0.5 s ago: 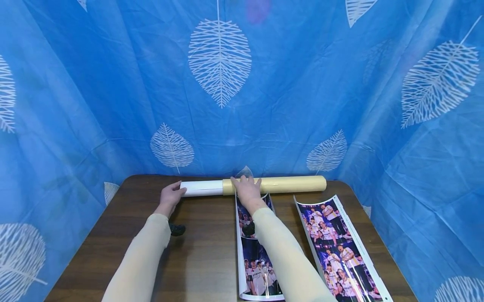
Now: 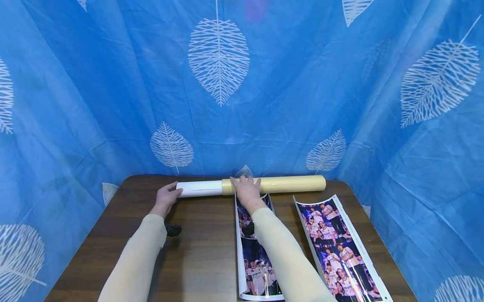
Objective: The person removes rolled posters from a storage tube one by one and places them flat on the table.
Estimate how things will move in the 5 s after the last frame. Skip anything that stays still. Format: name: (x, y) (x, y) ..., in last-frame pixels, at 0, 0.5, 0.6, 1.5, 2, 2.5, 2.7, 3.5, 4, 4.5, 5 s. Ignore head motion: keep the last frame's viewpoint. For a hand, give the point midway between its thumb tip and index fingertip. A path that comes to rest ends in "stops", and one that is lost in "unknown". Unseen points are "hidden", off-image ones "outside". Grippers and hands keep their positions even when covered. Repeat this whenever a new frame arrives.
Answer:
glossy poster with purple group photos and white back: (200, 189) (197, 189) (197, 190) hidden hidden (187, 192) (185, 192) (179, 195) (174, 191) (177, 185) (173, 179)

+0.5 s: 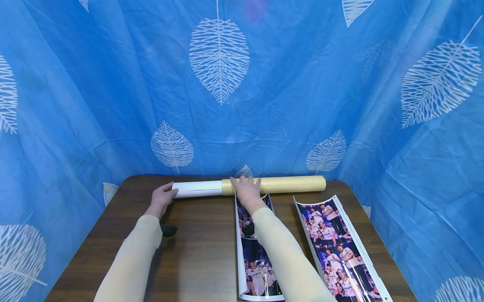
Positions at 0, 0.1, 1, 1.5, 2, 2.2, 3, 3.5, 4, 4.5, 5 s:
glossy poster with purple group photos and white back: (197, 189) (197, 189) hidden hidden (187, 191) (185, 191) (179, 194) (174, 190) (177, 184) (173, 178) (191, 175)
right hand: (237, 183) (237, 183) (237, 183) (238, 183) (238, 184) (238, 184) (238, 184) (238, 184) (238, 179) (238, 174) (229, 172)

